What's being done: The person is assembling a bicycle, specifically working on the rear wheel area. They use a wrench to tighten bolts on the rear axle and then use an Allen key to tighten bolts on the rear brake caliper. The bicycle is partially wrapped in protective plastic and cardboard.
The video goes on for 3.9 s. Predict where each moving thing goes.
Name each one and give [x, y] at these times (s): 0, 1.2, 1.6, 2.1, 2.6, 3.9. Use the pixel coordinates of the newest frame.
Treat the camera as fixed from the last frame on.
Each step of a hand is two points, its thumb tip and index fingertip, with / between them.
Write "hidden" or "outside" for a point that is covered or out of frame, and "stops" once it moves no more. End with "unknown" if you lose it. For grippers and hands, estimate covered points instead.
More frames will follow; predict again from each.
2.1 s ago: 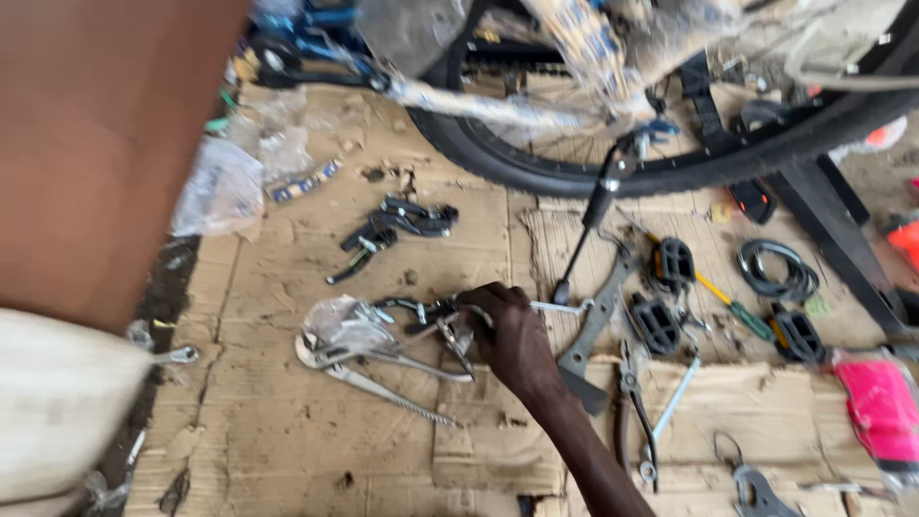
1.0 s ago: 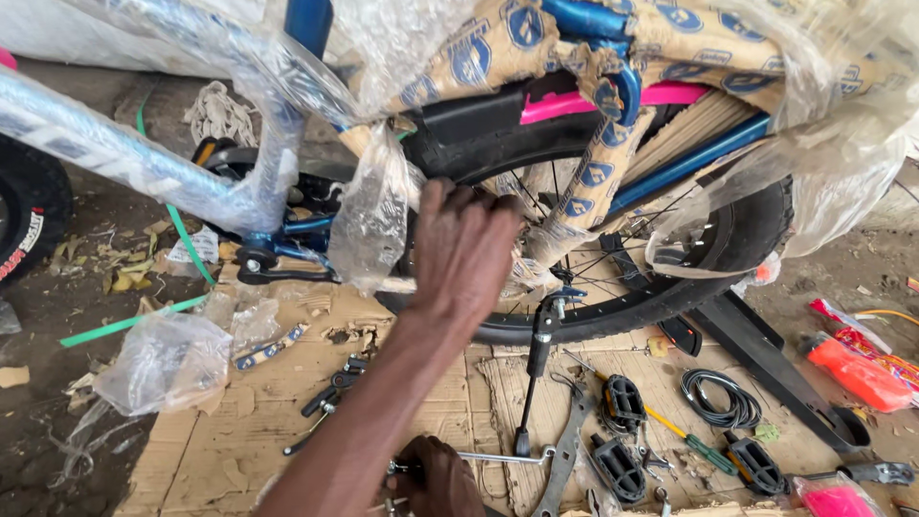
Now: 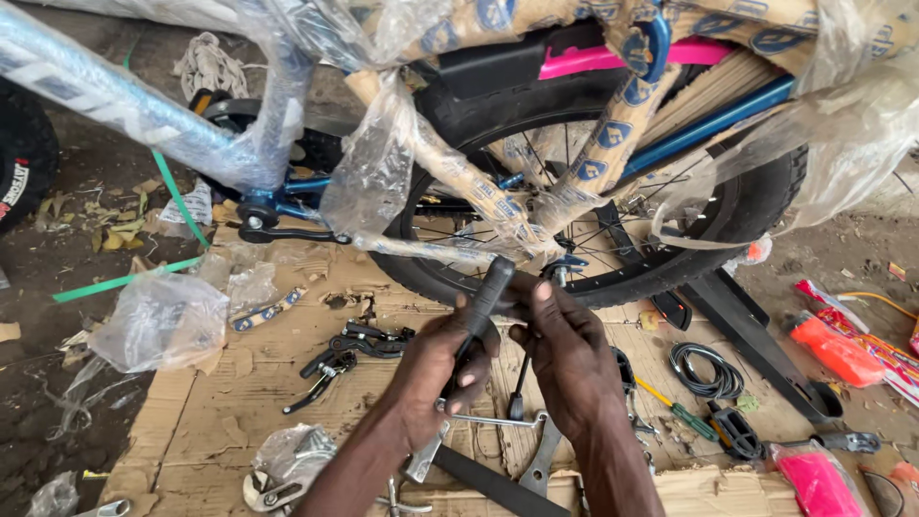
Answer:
black folding footrest with metal bracket: [484, 306] [545, 199] [554, 196] [560, 200] [544, 187] [556, 211]
left hand: [468, 305]/[493, 352] [516, 196]/[500, 193] [526, 198]/[485, 189] [534, 198]/[496, 184] [539, 195]/[493, 189] [536, 203]/[519, 210]
right hand: [537, 294]/[515, 283] [521, 219]/[569, 162] [540, 228]/[566, 156] [542, 235]/[567, 161] [528, 202]/[556, 183] [524, 195]/[548, 183]

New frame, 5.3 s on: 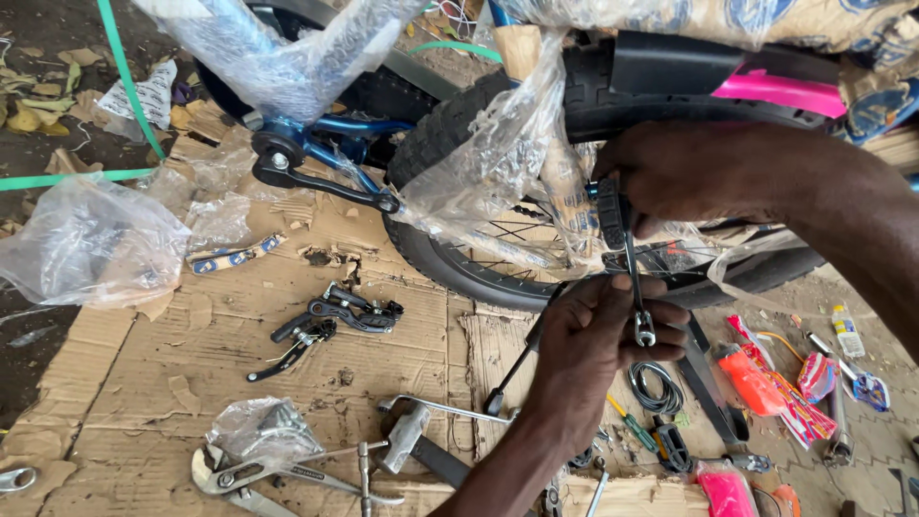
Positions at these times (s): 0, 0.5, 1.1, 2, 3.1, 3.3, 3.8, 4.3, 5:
black folding footrest with metal bracket: [616, 224] [617, 230] [630, 233] [626, 234] [625, 227] [623, 234] [620, 229] [608, 212] [597, 236]
left hand: [624, 274]/[659, 283] [639, 285]/[637, 276] [640, 284]/[651, 278] [640, 285]/[643, 268] [631, 271]/[643, 255] [628, 260]/[636, 240] [622, 265]/[647, 275] [546, 258]/[545, 254] [344, 293]/[329, 294]
right hand: [633, 195]/[618, 196] [612, 182]/[603, 183] [631, 199]/[635, 202] [631, 200]/[611, 179] [616, 181]/[607, 177] [617, 184]/[612, 173] [613, 179]/[600, 171] [617, 172]/[611, 159] unknown

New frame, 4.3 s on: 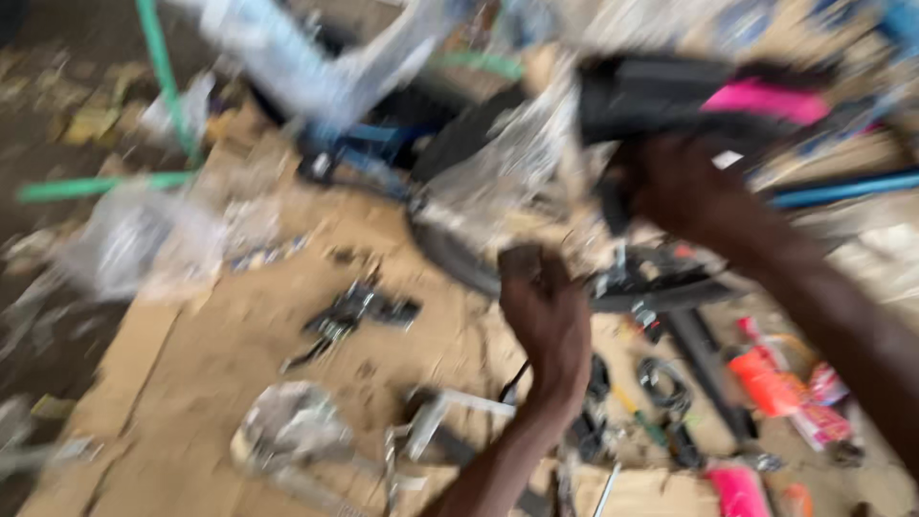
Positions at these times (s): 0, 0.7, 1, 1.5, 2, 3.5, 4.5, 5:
black folding footrest with metal bracket: [615, 210] [604, 227] stops
small clear plastic hardware bag: [293, 424] [293, 424] [299, 421] [393, 370] [424, 366] [412, 389] [359, 376] [382, 372]
left hand: [557, 255]/[556, 252] [367, 290]/[352, 291] [287, 384]/[270, 356] [368, 336]/[366, 343] [403, 363]/[397, 356] [392, 380]/[393, 381] [319, 363]/[328, 358] [297, 359]/[311, 354]

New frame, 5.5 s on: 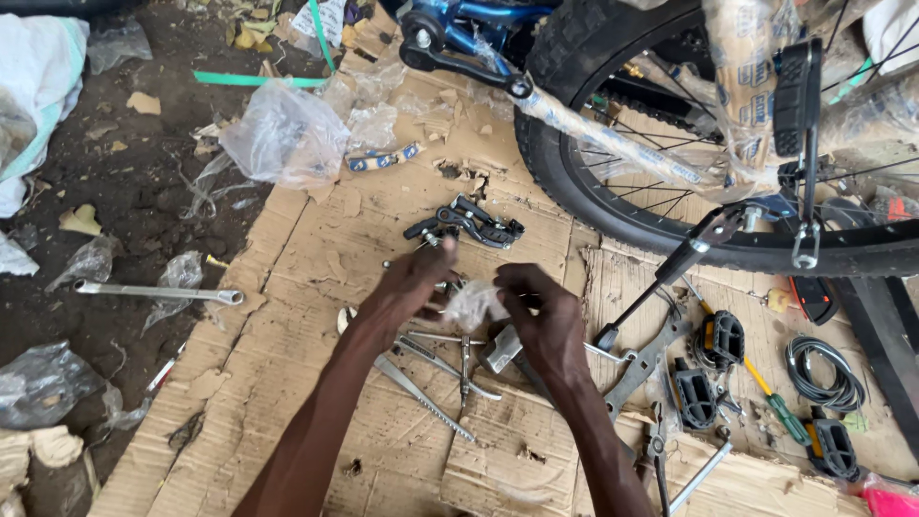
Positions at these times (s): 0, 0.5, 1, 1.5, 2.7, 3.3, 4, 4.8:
black folding footrest with metal bracket: [797, 111] [797, 111] [797, 111] [797, 111] [797, 111] [797, 111] [797, 111] [747, 124]
small clear plastic hardware bag: [471, 303] [470, 274] [416, 215] [367, 191] stops
small silver bolt: hidden hidden hidden hidden [521, 290] [542, 257] [840, 113] [829, 49]
left hand: [455, 255]/[454, 271] [459, 258]/[461, 260] [399, 218]/[406, 227] [447, 277]/[442, 279] [510, 290]/[496, 285] [532, 264]/[535, 254] [674, 151]/[692, 130] [740, 56]/[776, 34]
right hand: [501, 294]/[496, 275] [492, 300]/[497, 262] [502, 307]/[502, 292] [486, 300]/[485, 295] [532, 285]/[526, 279] [554, 258]/[548, 250] [843, 146]/[839, 131] [851, 69]/[894, 43]

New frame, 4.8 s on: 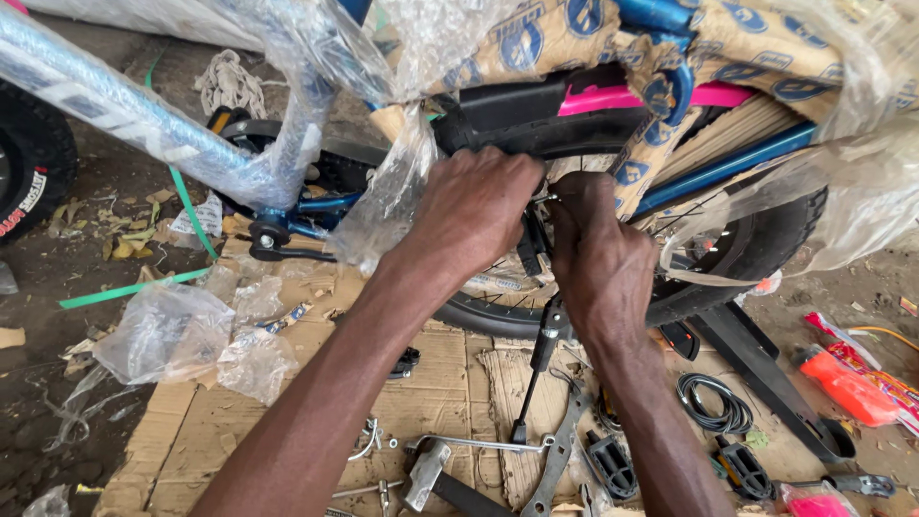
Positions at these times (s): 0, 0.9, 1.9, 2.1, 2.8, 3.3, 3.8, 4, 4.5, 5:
left hand: [506, 205]/[522, 188] [511, 200]/[518, 184] [536, 223]/[533, 208] [533, 227]/[529, 211] [530, 201]/[528, 175] [515, 195]/[525, 169] [516, 187]/[526, 172] [513, 189]/[526, 173] [449, 281]/[467, 245] [547, 274]/[541, 277]
right hand: [565, 206]/[576, 191] [559, 194]/[570, 179] [680, 180]/[672, 170] [688, 167]/[676, 154] [570, 208]/[567, 196] [568, 187]/[617, 208] [568, 195]/[603, 216] [567, 198]/[597, 217] [569, 190]/[600, 222] [561, 195]/[582, 208]

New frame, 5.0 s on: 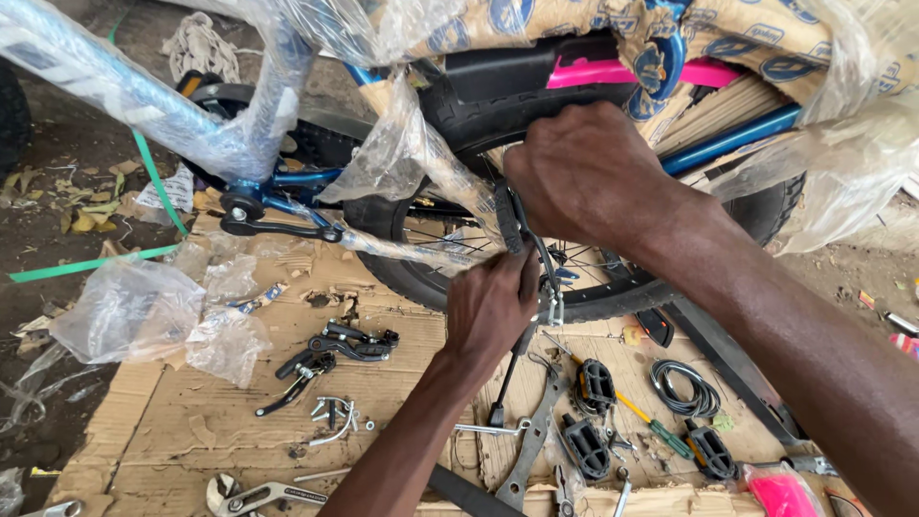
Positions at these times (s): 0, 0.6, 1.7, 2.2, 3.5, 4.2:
small silver bolt: hidden hidden [468, 270] [555, 175] hidden hidden
left hand: [530, 257]/[524, 260] [518, 257]/[504, 234] [452, 255]/[479, 288] [473, 228]/[486, 210] [501, 181]/[524, 138] [511, 185]/[528, 158]
right hand: [547, 175]/[567, 189] [551, 187]/[548, 203] [484, 284]/[474, 262] [558, 196]/[550, 174] [578, 185]/[547, 170] [569, 189]/[548, 166]

